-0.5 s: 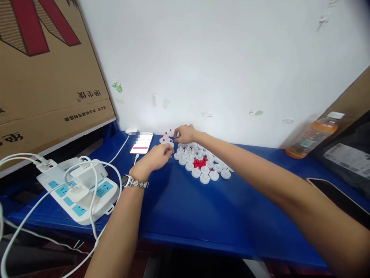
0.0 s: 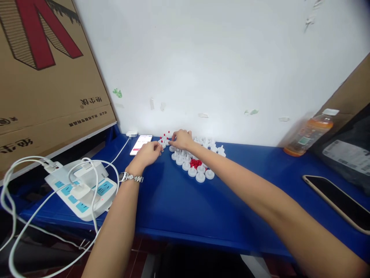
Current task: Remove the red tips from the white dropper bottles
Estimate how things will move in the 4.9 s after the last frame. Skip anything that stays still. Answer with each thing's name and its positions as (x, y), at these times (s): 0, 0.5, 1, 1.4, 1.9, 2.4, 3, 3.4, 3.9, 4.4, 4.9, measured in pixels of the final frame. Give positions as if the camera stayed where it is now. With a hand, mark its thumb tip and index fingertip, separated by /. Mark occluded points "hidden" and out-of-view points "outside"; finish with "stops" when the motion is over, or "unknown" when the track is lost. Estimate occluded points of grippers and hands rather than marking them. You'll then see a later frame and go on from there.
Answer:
white dropper cap: (172, 144) (170, 141) (197, 146) (204, 147) (201, 143) (205, 151) (206, 150) (209, 150) (206, 154) (207, 152) (210, 148)
left hand: (163, 147)/(163, 153) (165, 149)/(164, 156) (197, 147)/(193, 152) (199, 142)/(197, 150) (201, 141)/(195, 148) (202, 149)/(199, 156) (204, 146)/(199, 155) (205, 145)/(202, 155) (205, 151)/(200, 159) (204, 143)/(202, 154) (204, 144)/(201, 157)
right hand: (170, 142)/(173, 142) (168, 139)/(169, 138) (197, 151)/(197, 142) (202, 150)/(202, 141) (205, 147)/(197, 148) (204, 154)/(204, 146) (203, 150)/(203, 150) (207, 152)/(206, 143) (202, 158)/(205, 154) (206, 153)/(204, 150) (210, 145)/(208, 151)

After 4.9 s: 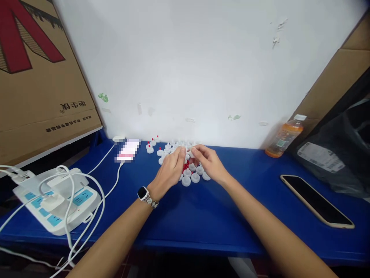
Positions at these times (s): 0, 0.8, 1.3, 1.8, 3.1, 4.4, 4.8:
white dropper cap: (191, 153) (202, 149) (190, 146) hidden hidden hidden hidden
white dropper cap: (160, 153) (160, 153) (159, 148) (159, 144) (192, 153) (197, 158) (199, 160)
left hand: (185, 149)/(184, 162) (184, 154)/(183, 162) (170, 159)/(170, 164) (163, 167)/(156, 178) (189, 153)/(186, 156) (194, 168)/(191, 171) (185, 156)/(183, 161)
right hand: (190, 150)/(190, 156) (200, 154)/(202, 147) (189, 146)/(189, 146) (162, 142)/(160, 143) (188, 157)/(187, 147) (195, 172)/(184, 151) (200, 165)/(199, 163)

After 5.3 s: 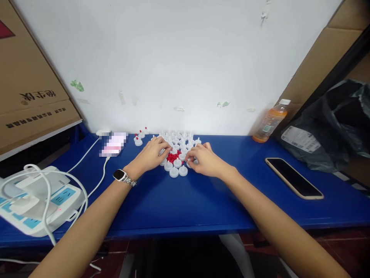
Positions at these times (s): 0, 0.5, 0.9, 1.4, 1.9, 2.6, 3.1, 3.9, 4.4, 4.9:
white dropper cap: (138, 142) (138, 142) (138, 142) (138, 142) (138, 142) (138, 142) (138, 142) (136, 141) (158, 131) (180, 137)
left hand: (171, 149)/(171, 152) (170, 149)/(170, 152) (171, 150)/(170, 153) (170, 151)/(171, 152) (175, 147)/(173, 148) (181, 173)/(182, 149) (181, 160)/(179, 143) (140, 156)/(141, 164) (147, 140)/(146, 149) (176, 132)/(174, 142)
right hand: (188, 161)/(187, 164) (187, 163)/(186, 162) (182, 163)/(182, 163) (183, 151)/(182, 151) (188, 157)/(186, 158) (188, 154)/(187, 144) (186, 150)/(182, 141) (137, 141)/(141, 140) (154, 133)/(153, 132) (179, 141)/(179, 133)

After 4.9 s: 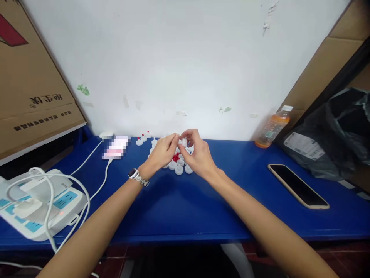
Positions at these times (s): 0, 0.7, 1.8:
white dropper cap: (183, 142) (184, 154) hidden
left hand: (179, 137)/(176, 147) (171, 143)/(173, 147) (138, 140)/(138, 140)
right hand: (182, 146)/(182, 138) (185, 156)/(184, 157) (151, 143)/(152, 143)

